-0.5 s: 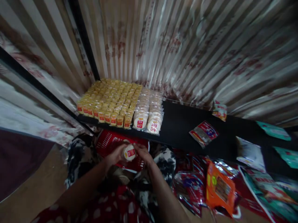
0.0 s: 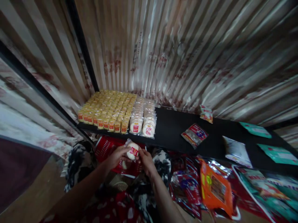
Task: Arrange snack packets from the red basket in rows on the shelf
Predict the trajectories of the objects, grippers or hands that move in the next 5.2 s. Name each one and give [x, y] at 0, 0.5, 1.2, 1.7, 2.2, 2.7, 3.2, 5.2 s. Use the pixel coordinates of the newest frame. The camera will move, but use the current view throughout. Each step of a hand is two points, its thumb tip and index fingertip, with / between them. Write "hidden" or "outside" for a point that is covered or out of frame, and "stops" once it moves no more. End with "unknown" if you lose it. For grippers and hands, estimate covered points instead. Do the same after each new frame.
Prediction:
round white cracker packet with red label: [132, 151] [141, 144] [150, 134] [150, 131] stops
left hand: [131, 146]/[134, 149] [141, 146]/[143, 144] [144, 144]/[149, 136] [146, 141]/[149, 133] [144, 143]/[149, 138] [144, 146]/[149, 140] [145, 145]/[149, 136] [122, 154]/[124, 152]
right hand: [138, 147]/[137, 153] [144, 147]/[146, 141] [150, 138]/[153, 135] [151, 134]/[156, 130] [153, 136]/[156, 132] [153, 137]/[152, 137] [153, 133]/[156, 132] [128, 152]/[127, 150]

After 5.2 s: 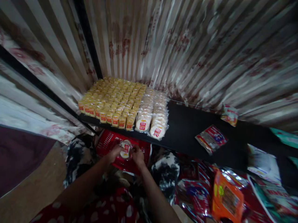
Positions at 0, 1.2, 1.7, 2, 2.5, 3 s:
round white cracker packet with red label: [126, 147] [141, 141] [142, 130] [143, 130] [143, 128] [142, 127]
left hand: [125, 151]/[128, 148] [132, 142]/[133, 133] [139, 144]/[144, 135] [141, 143]/[144, 134] [138, 143]/[144, 131] [144, 142]/[149, 133]
right hand: [132, 149]/[131, 146] [145, 144]/[144, 143] [148, 135]/[148, 133] [148, 135]/[151, 130] [159, 137]/[160, 131] [158, 137]/[160, 132]

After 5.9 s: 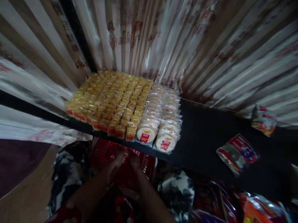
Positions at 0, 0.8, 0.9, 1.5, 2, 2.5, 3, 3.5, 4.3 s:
round white cracker packet with red label: hidden [131, 168] [135, 170] [168, 159] [168, 149] [168, 147] [166, 145] [167, 145] [169, 143]

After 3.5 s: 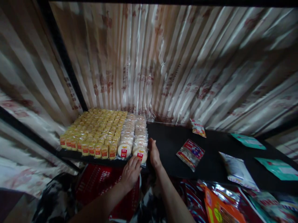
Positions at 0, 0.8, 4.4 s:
left hand: [139, 167]/[141, 161] [139, 160]/[141, 157] [130, 157]/[134, 155]
right hand: [155, 140]/[150, 138] [153, 131]/[145, 131] [131, 118]/[131, 116]

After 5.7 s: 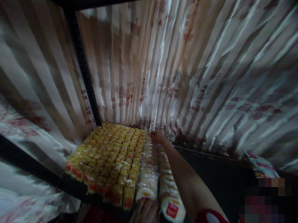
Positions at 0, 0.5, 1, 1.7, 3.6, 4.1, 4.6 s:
round white cracker packet with red label: [173, 209] [173, 209] [173, 209] [165, 210] stops
left hand: [154, 211]/[156, 205] [153, 210]/[155, 204] [157, 220]/[160, 211] [154, 219]/[158, 211] outside/[171, 213] outside/[171, 213] outside/[171, 214]
right hand: [152, 135]/[150, 137] [151, 136]/[149, 138] [154, 132]/[153, 132] [180, 195]/[180, 183] [179, 145]/[167, 142] [188, 151]/[177, 144] [178, 150]/[174, 144]

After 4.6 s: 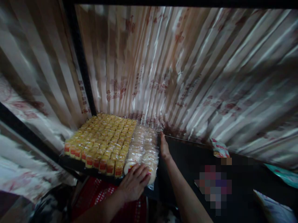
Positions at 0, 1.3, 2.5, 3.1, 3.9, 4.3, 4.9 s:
left hand: [144, 185]/[150, 176] [143, 188]/[151, 181] [129, 199]/[137, 190] [140, 133]/[143, 132] [140, 130]/[140, 132] [140, 129]/[139, 132] [140, 125]/[139, 128]
right hand: [161, 134]/[158, 130] [160, 190]/[158, 175] [151, 210]/[149, 194] [157, 134]/[153, 131] [144, 126]/[142, 125] stops

